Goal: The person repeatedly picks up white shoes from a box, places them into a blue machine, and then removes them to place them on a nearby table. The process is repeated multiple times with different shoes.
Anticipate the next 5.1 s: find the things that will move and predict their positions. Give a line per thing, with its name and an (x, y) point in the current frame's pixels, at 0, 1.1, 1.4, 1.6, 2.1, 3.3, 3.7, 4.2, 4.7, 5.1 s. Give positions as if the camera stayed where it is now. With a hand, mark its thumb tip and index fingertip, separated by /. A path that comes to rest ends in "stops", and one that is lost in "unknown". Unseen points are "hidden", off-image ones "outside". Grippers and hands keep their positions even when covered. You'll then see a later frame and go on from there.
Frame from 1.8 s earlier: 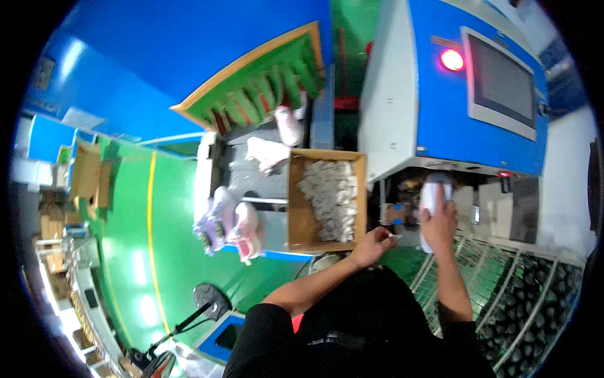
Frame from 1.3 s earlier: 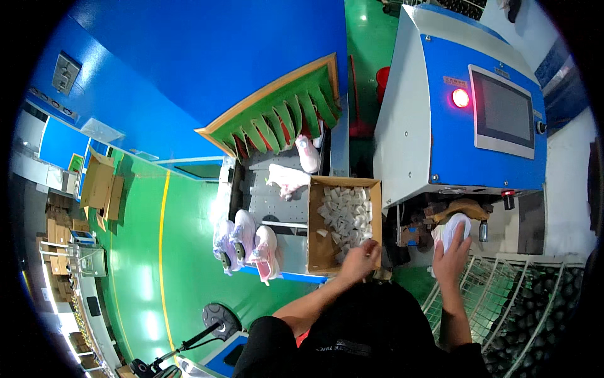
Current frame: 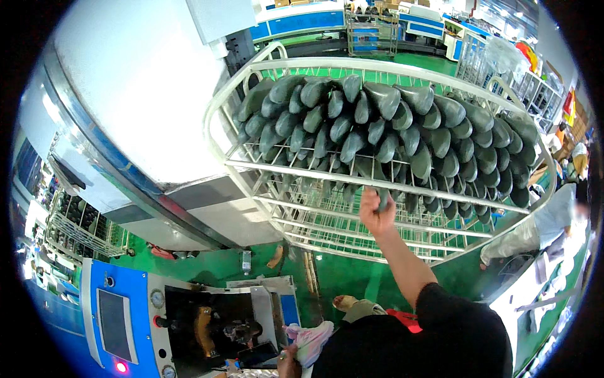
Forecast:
white and pink sneaker: (310, 341) outside outside outside hidden hidden hidden hidden hidden hidden
white and pink sneaker: outside outside outside outside outside outside outside (238, 355) (258, 345) (224, 326)
dark green shoe last: hidden hidden hidden hidden hidden hidden outside (247, 342) (275, 344) (265, 335)
small white foam pad: hidden hidden hidden hidden hidden hidden hidden (266, 356) (274, 354) (279, 352)
left hand: (294, 346)/(294, 342) outside outside outside outside outside outside (280, 356)/(269, 352) (267, 345)/(273, 342) (276, 353)/(283, 354)
right hand: (384, 188)/(367, 187) (245, 314)/(243, 308) (257, 325)/(251, 321) (265, 330)/(256, 330) (265, 372)/(259, 372) (181, 360)/(163, 349) outside/(207, 373) (256, 331)/(244, 327) (278, 334)/(255, 318) (249, 320)/(220, 309)

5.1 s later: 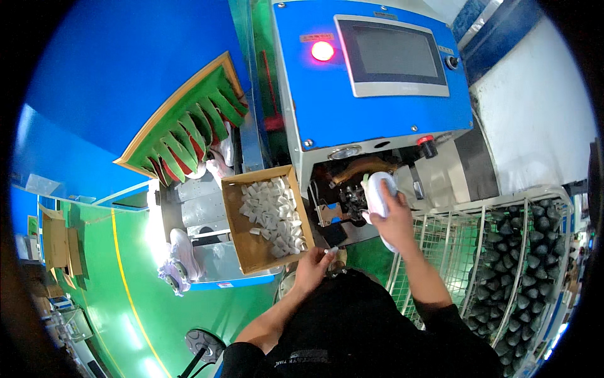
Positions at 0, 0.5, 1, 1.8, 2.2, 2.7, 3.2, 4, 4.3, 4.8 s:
white and pink sneaker: (382, 203) (371, 185) (378, 243) (311, 261) (346, 268) (314, 289) (211, 269) stops
white and pink sneaker: (195, 170) (195, 170) (195, 170) (195, 170) (195, 170) (195, 170) (195, 170) (208, 203) (200, 219) (328, 287)
dark green shoe last: (361, 241) (367, 222) (371, 205) (402, 274) (460, 345) hidden hidden hidden hidden hidden
small white foam pad: (330, 252) (269, 227) hidden hidden hidden hidden hidden hidden hidden hidden
left hand: (332, 253)/(325, 255) (276, 230)/(271, 230) (350, 236)/(358, 245) (305, 254)/(307, 251) (342, 262)/(340, 257) (292, 294)/(295, 275) (227, 286)/(221, 287) (206, 194)/(203, 193) (209, 234)/(206, 225) (298, 271)/(308, 270)
right hand: (373, 218)/(382, 182) (367, 203)/(375, 173) (370, 261)/(383, 237) (405, 292)/(403, 282) (458, 350)/(464, 340) (464, 339)/(462, 338) (414, 235)/(414, 220) (337, 201)/(361, 179) (319, 227)/(343, 200) (340, 297)/(335, 251)

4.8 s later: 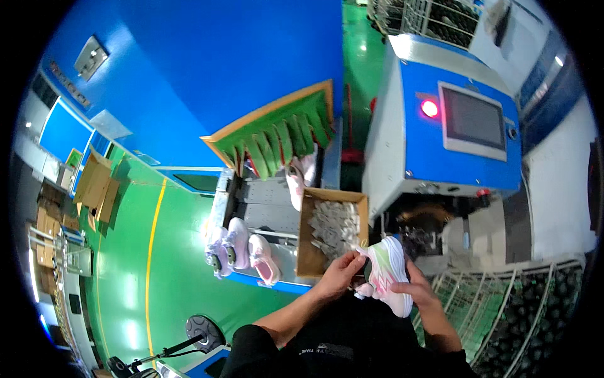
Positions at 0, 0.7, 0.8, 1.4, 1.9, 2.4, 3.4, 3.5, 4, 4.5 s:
white and pink sneaker: (263, 259) (263, 259) (263, 259) (263, 259) (263, 259) hidden hidden hidden (284, 260) (261, 362)
white and pink sneaker: (387, 276) (439, 256) (439, 246) (433, 230) (417, 295) (362, 293) (375, 310) (356, 301) (258, 257) (242, 371)
dark green shoe last: (366, 269) hidden hidden hidden (427, 249) (423, 266) hidden hidden hidden hidden
left hand: (363, 259)/(370, 262) (411, 279)/(409, 276) (411, 273)/(411, 272) (359, 259)/(361, 265) (406, 276)/(411, 296) (356, 276)/(355, 279) (356, 303)/(359, 295) (327, 303)/(335, 291) (283, 282)/(276, 279) outside
right hand: (394, 287)/(397, 250) (438, 261)/(454, 238) (431, 257)/(445, 230) (429, 245)/(440, 221) (409, 312)/(425, 288) (420, 281)/(430, 267) outside outside (450, 279)/(450, 271) (395, 270)/(391, 258)

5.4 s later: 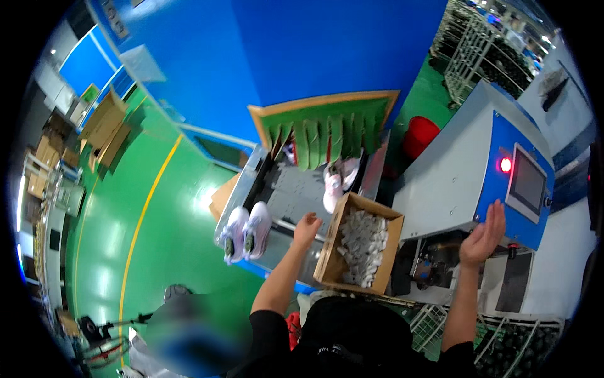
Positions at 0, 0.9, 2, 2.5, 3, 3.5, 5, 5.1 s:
white and pink sneaker: (332, 189) (338, 230) (452, 285) (451, 270) (438, 301) (377, 316) (408, 321) (405, 314)
dark green shoe last: hidden hidden hidden hidden (451, 274) (440, 286) outside hidden
small white foam pad: hidden hidden (427, 299) (392, 284) hidden hidden hidden hidden
left hand: (323, 221)/(316, 217) (318, 246)/(312, 225) (426, 301)/(424, 302) (393, 286)/(385, 289) (412, 293)/(405, 307) (387, 307)/(388, 311) (430, 327)/(425, 323) (425, 323)/(420, 320)
right hand: (488, 227)/(497, 208) (430, 268)/(447, 244) (447, 287)/(469, 268) (440, 277)/(463, 260) (423, 316)/(446, 302) (433, 289)/(435, 281) outside outside

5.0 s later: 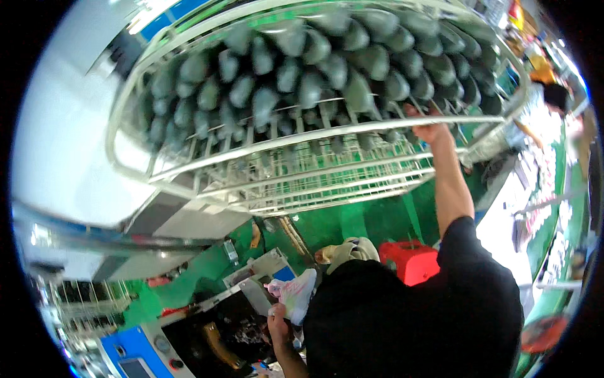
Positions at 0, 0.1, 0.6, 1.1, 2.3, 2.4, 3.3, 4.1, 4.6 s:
white and pink sneaker: (294, 293) (291, 308) outside outside stops
white and pink sneaker: hidden hidden hidden hidden outside outside outside (280, 343) (250, 338)
lavender sneaker: outside outside outside outside (291, 376) stops
dark green shoe last: hidden hidden hidden hidden hidden hidden outside (281, 348) hidden
left hand: (278, 309)/(281, 307) (281, 325)/(284, 320) outside outside outside outside outside (274, 345)/(282, 337) (272, 343)/(273, 337)
right hand: (423, 100)/(410, 99) (421, 104)/(413, 102) (252, 292)/(252, 292) outside outside outside outside (280, 336)/(260, 324) (247, 331)/(226, 318)

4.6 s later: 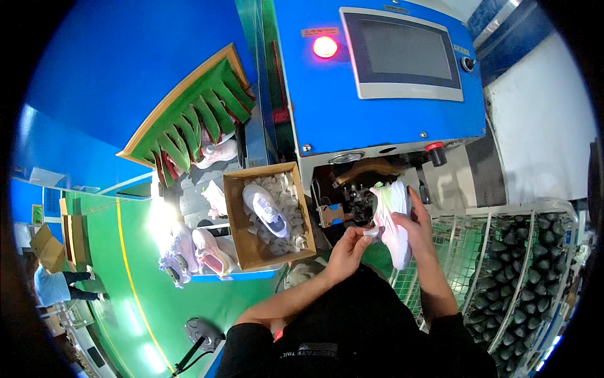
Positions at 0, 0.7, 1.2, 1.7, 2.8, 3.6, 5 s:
white and pink sneaker: (393, 222) (377, 199) (378, 257) (328, 275) (370, 289) (192, 256) (200, 258)
dark green shoe last: hidden hidden (376, 205) (371, 224) hidden hidden hidden
small white foam pad: (371, 232) (293, 226) hidden hidden hidden hidden hidden
left hand: (368, 237)/(369, 234) (294, 232)/(292, 232) (353, 243)/(362, 252) (324, 270)/(321, 273) (375, 293)/(367, 288) (218, 283)/(214, 280) (189, 148)/(180, 148)
right hand: (395, 216)/(405, 191) (373, 201)/(387, 174) (378, 267)/(392, 243) (369, 236)/(375, 217) outside (372, 261)/(370, 258) (291, 254)/(295, 245)

